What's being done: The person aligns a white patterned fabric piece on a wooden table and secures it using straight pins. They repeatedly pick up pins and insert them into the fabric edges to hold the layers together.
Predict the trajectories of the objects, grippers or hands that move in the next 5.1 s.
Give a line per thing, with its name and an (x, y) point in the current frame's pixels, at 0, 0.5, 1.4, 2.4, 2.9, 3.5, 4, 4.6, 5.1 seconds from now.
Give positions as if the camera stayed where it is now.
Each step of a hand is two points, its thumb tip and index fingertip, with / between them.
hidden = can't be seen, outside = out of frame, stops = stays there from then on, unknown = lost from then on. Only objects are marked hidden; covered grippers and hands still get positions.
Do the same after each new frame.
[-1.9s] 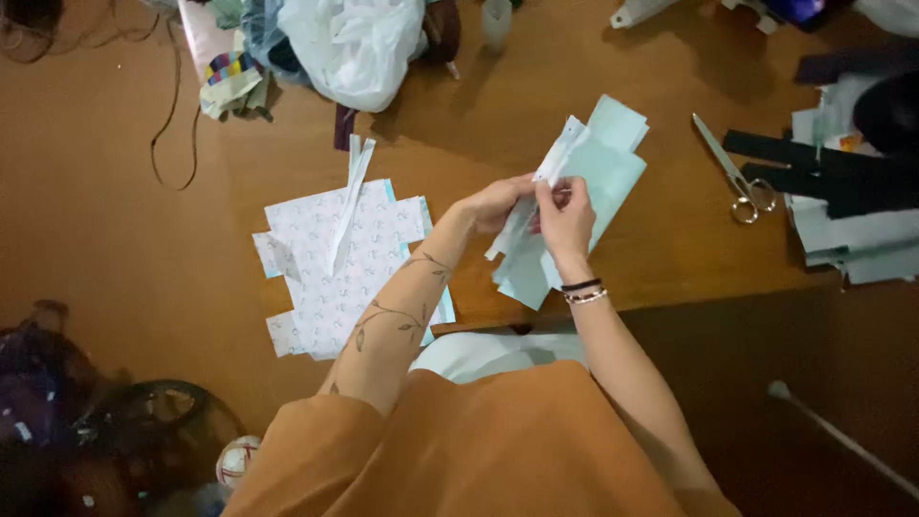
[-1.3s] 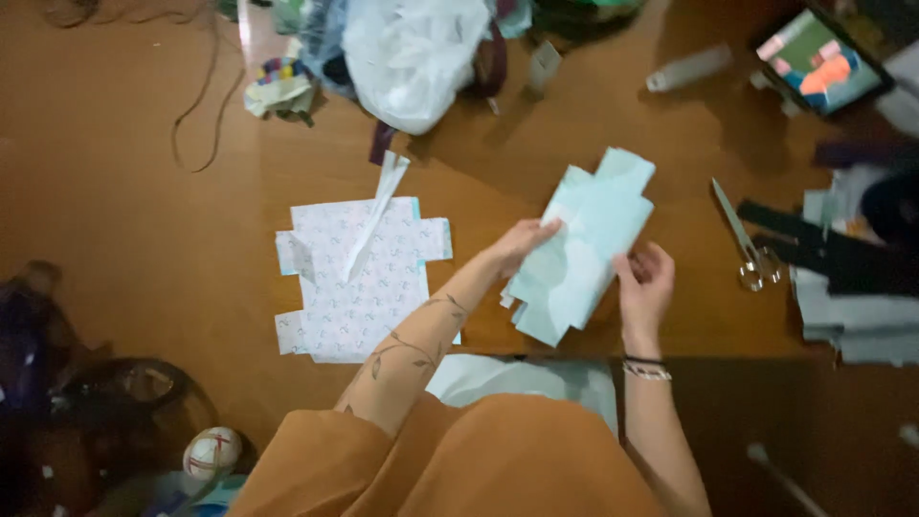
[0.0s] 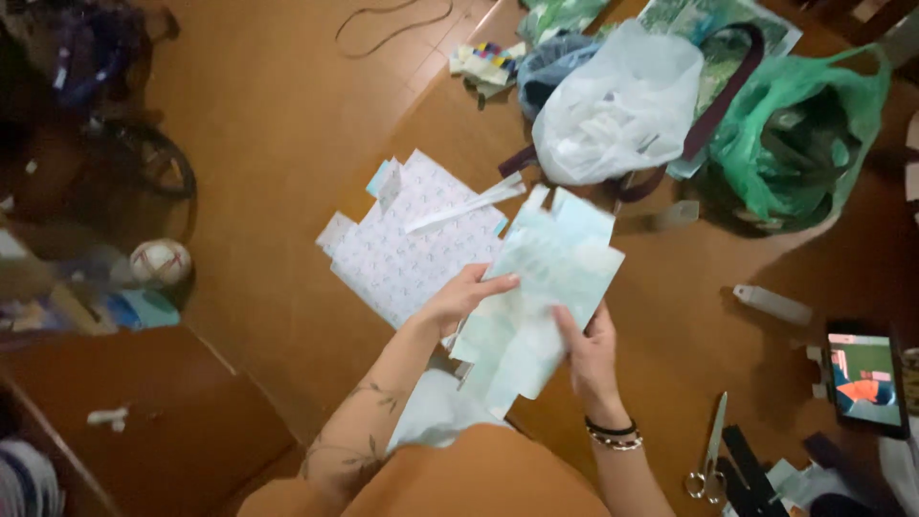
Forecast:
pale mint fabric piece: (537, 299) (587, 30) outside (545, 10) stops
white patterned fabric piece: (414, 244) (414, 244) (414, 244) (414, 244) (521, 291) (571, 336) (563, 335) stops
turquoise leaf-print fabric piece: (378, 180) (378, 180) (378, 180) (378, 180) (486, 219) (524, 258) stops
white zipper tape strip: (462, 205) (462, 205) (462, 205) (462, 205) (462, 205) (558, 242) (595, 325) (610, 308) (705, 271)
white zipper tape strip: (468, 210) (468, 210) (468, 210) (468, 210) (468, 210) (566, 245) (600, 331) (614, 315) (688, 295)
left hand: (519, 280)/(521, 278) (430, 177)/(449, 187) (408, 146)/(421, 158) (483, 289)/(482, 275) (554, 360)/(549, 331) (575, 280)/(566, 239) (571, 327)/(574, 317) (580, 290)/(576, 294) (562, 280)/(571, 256)
right hand: (560, 303)/(576, 285) (599, 37)/(632, 21) outside (587, 331)/(584, 319) (587, 320)/(590, 307) (587, 361)/(605, 334) (609, 353)/(638, 326) (655, 345)/(648, 333) (718, 312)/(721, 310)

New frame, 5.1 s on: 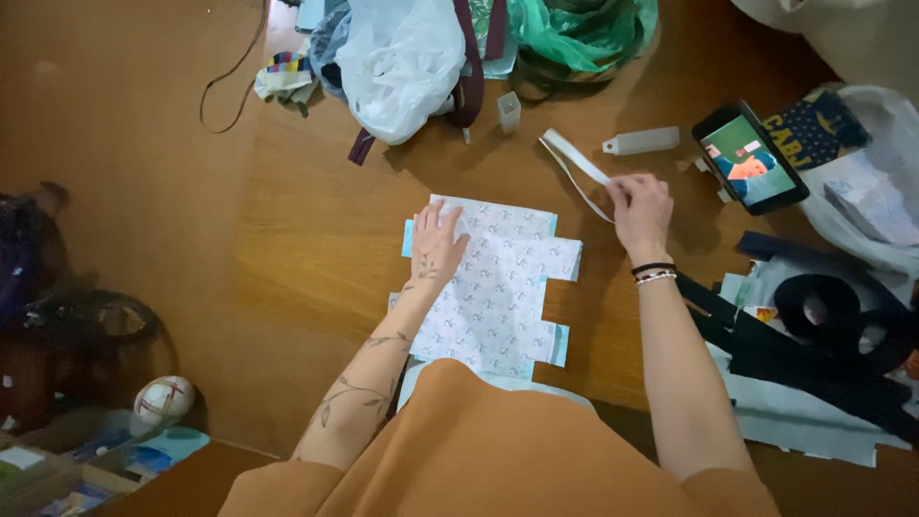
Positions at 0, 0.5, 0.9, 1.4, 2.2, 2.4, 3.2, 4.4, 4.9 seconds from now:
white patterned fabric piece: (485, 290) (485, 290) (483, 282) (479, 287) (481, 310) (477, 307) (481, 296) (481, 292) (488, 291)
white zipper tape strip: (577, 158) (556, 205) (567, 237) (562, 240) (475, 211) (477, 209) (484, 205) (496, 207) (565, 213)
left hand: (465, 236)/(459, 210) (437, 238)/(393, 207) (424, 235)/(418, 231) (421, 244)/(415, 236) (443, 278)/(449, 274) (459, 281)/(456, 281) (459, 233)/(454, 207) (454, 229)/(455, 207) (460, 253)/(450, 236)
right hand: (609, 187)/(611, 185) (574, 223)/(580, 217) (572, 264)/(589, 249) (568, 267)/(582, 255) (498, 213)/(498, 206) (509, 218)/(507, 210) (513, 208)/(516, 202) (539, 211)/(541, 210) (537, 253)/(554, 229)

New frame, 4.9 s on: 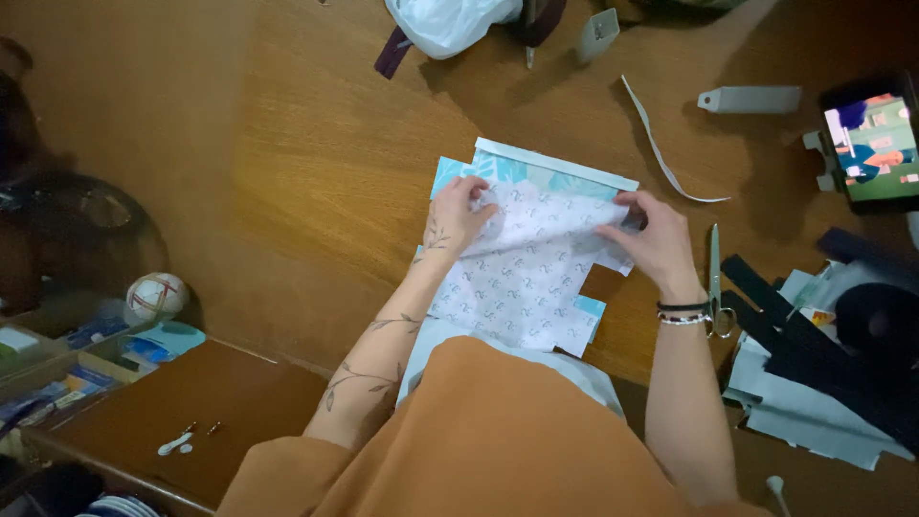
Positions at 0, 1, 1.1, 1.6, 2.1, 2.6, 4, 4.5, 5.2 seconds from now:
white patterned fabric piece: (526, 264) (521, 243) stops
left hand: (494, 210)/(486, 189) (450, 170)/(436, 152) (449, 175)/(431, 156) (447, 175)/(433, 159) (447, 172)/(432, 157) (447, 174)/(436, 165) (465, 203)/(466, 200) (431, 262)/(415, 241) (426, 267)/(416, 259)
right hand: (592, 231)/(615, 204) (609, 225)/(643, 192) (615, 235)/(646, 205) (628, 238)/(651, 229) (628, 235)/(650, 228) (629, 238)/(649, 229) (635, 234)/(664, 226) (597, 299)/(617, 289) (592, 321)/(607, 309)

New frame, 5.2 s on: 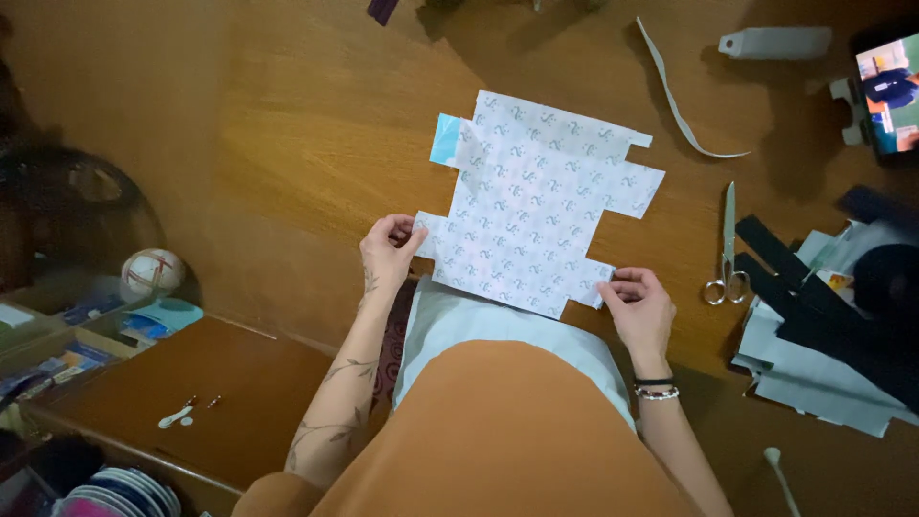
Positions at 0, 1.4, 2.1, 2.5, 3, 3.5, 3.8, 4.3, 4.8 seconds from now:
small clear plastic pin box: outside outside outside outside outside outside (594, 54) (579, 41) (590, 19)
left hand: (426, 234)/(415, 226) (425, 234)/(413, 223) (424, 233)/(413, 223) (423, 232)/(413, 223) (473, 182)/(467, 171) (570, 41)/outside (577, 42)/(603, 34) (557, 63)/(593, 19) (587, 33)/outside
right hand: (600, 288)/(615, 276) (605, 289)/(618, 279) (604, 288)/(617, 279) (602, 291)/(616, 281) (606, 115)/(627, 96) (584, 16)/outside (602, 55)/(601, 37) (595, 40)/(592, 29) (636, 31)/(640, 17)

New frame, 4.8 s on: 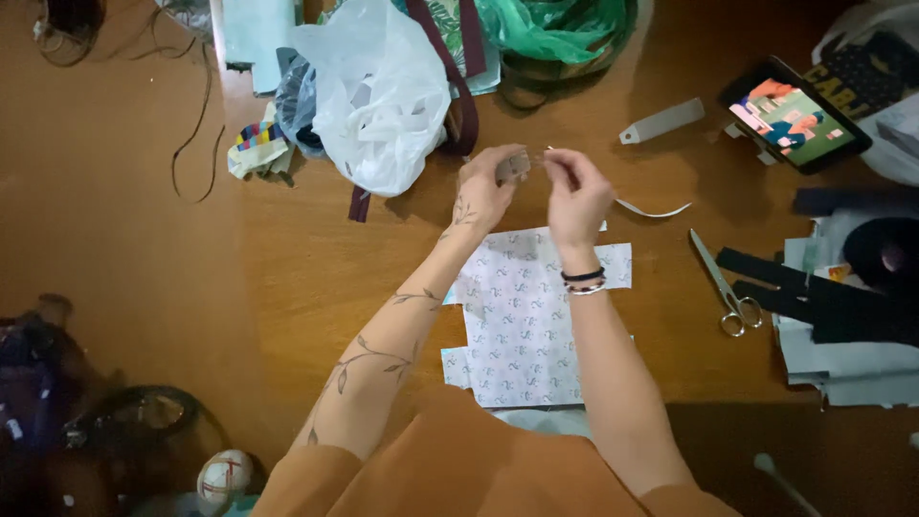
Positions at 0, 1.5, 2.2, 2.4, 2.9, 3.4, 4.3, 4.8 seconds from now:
white patterned fabric piece: (523, 316) (523, 316) (528, 299) stops
white zipper tape strip: (597, 225) (597, 225) (597, 225) (597, 225) (597, 225) (501, 248) (498, 244) (589, 221)
small clear plastic pin box: (513, 167) (497, 129) stops
straight pin: hidden (551, 185) (477, 253) (476, 252) (483, 244) hidden hidden hidden
left hand: (515, 173)/(523, 144) (511, 281)/(499, 261) (486, 275)/(475, 256) (493, 275)/(478, 254) (493, 273)/(477, 249) stops
right hand: (549, 163)/(547, 155) (557, 183)/(559, 183) (483, 251)/(484, 250) (483, 249)/(481, 247) (490, 241)/(488, 242) (495, 228)/(487, 226) (489, 230)/(481, 230) (484, 240)/(478, 239)

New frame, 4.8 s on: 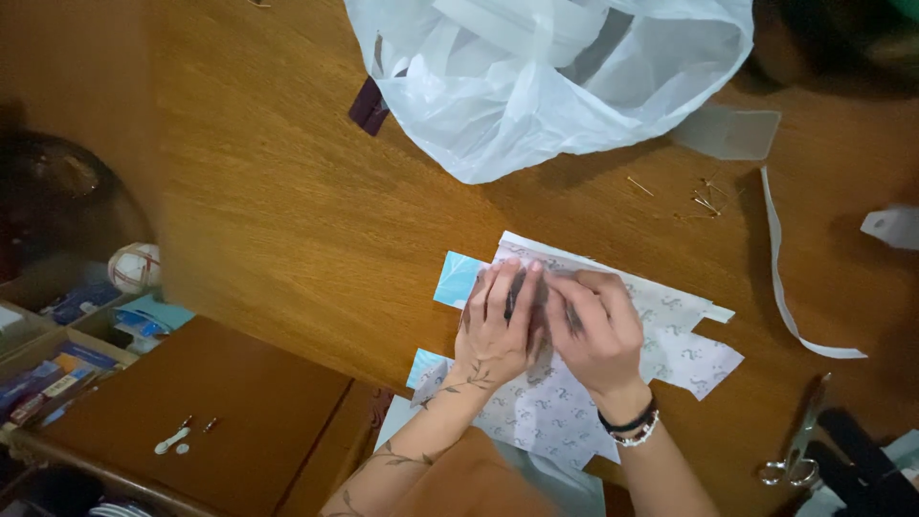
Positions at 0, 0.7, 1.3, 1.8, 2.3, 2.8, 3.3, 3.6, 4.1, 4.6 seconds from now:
left hand: (542, 315)/(541, 265) (542, 312)/(540, 266) (545, 314)/(541, 267) (544, 313)/(538, 266) (544, 312)/(538, 266) (538, 314)/(535, 260) (512, 256)/(517, 249) (514, 251)/(513, 247) (519, 246)/(508, 227) (515, 264)/(515, 261)

